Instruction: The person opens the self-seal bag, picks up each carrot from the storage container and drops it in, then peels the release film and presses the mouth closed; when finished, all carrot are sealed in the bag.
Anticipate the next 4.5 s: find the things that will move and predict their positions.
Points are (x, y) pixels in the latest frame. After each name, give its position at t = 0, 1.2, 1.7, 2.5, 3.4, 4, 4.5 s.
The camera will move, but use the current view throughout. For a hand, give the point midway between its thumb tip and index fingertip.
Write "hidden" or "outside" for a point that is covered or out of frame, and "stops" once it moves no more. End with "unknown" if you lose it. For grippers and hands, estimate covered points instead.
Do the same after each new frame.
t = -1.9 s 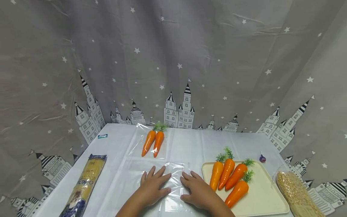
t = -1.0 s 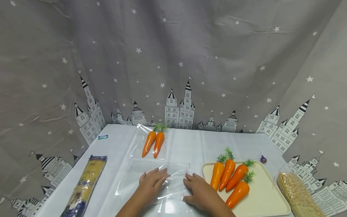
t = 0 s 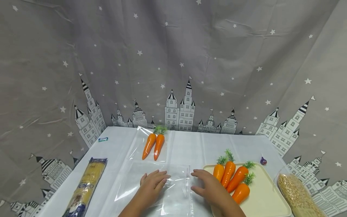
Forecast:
orange carrot with green top: (240, 194) (240, 194) (237, 197) (235, 195) (234, 193) (233, 187) (226, 181)
right hand: (184, 181) (231, 173) (235, 179) (236, 190) (237, 191) (236, 186) (229, 180)

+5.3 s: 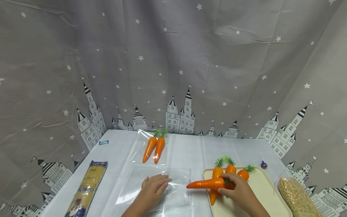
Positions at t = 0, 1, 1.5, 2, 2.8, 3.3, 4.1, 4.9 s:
orange carrot with green top: (209, 184) (187, 186) (180, 187) (174, 188) (170, 190) (167, 196) stops
right hand: (211, 183) (189, 186) (180, 186) (174, 187) (167, 188) (166, 191) (167, 194) (199, 174)

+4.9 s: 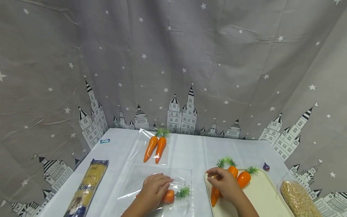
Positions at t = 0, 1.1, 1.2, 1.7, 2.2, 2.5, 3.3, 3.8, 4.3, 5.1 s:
orange carrot with green top: (242, 181) (238, 185) (239, 184) (241, 183) (239, 187) (239, 187) (238, 192) (238, 193) (237, 191) (228, 181)
right hand: (200, 175) (233, 177) (234, 177) (239, 175) (238, 178) (238, 181) (235, 186) (237, 192) (237, 189) (228, 180)

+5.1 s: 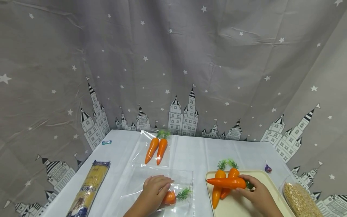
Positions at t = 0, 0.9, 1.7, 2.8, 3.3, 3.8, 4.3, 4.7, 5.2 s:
orange carrot with green top: (229, 183) (215, 181) (204, 182) (188, 181) (182, 180) (179, 182) (174, 186) (170, 189) (170, 190)
right hand: (230, 181) (216, 178) (204, 179) (186, 179) (179, 179) (173, 183) (169, 186) (166, 189) (165, 189)

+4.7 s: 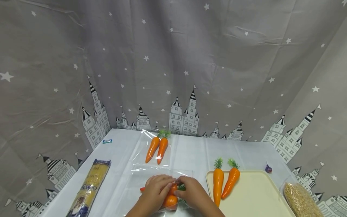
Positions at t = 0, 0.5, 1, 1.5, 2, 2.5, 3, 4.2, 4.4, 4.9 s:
clear self-seal plastic bag: (158, 195) (158, 195) (158, 195) (159, 195) (159, 195) (161, 194) (168, 197) (173, 194) (175, 194) (179, 190)
orange carrot with green top: (169, 201) (169, 202) (168, 202) (168, 202) (168, 202) (171, 195) (175, 199) (179, 196) (181, 195) (186, 194)
orange carrot with green top: (171, 189) (171, 189) (171, 189) (171, 190) (171, 190) (167, 184) (166, 195) (168, 196) (171, 196) (174, 193)
left hand: (168, 181) (168, 182) (168, 182) (168, 181) (168, 181) (166, 178) (157, 173) (152, 175) (152, 173) (153, 169)
right hand: (167, 188) (166, 188) (172, 185) (187, 189) (178, 213) (178, 200) (181, 190) (190, 181) (194, 178) (200, 170)

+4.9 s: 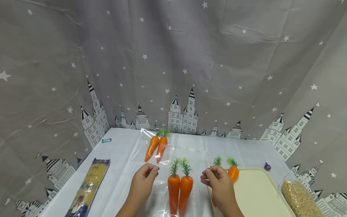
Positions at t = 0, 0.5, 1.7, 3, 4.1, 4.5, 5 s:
clear self-seal plastic bag: (178, 189) (183, 178) (182, 177) (180, 177) (178, 179) stops
orange carrot with green top: (185, 192) (191, 181) (185, 184) (184, 174) (187, 189) (189, 195) (187, 191)
orange carrot with green top: (173, 192) (179, 180) (174, 183) (173, 182) (172, 184) stops
left hand: (152, 168) (153, 164) (159, 151) (158, 149) (160, 152) (161, 154) (162, 156)
right hand: (199, 169) (206, 164) (207, 166) (169, 159) (159, 151) (160, 153) (162, 153)

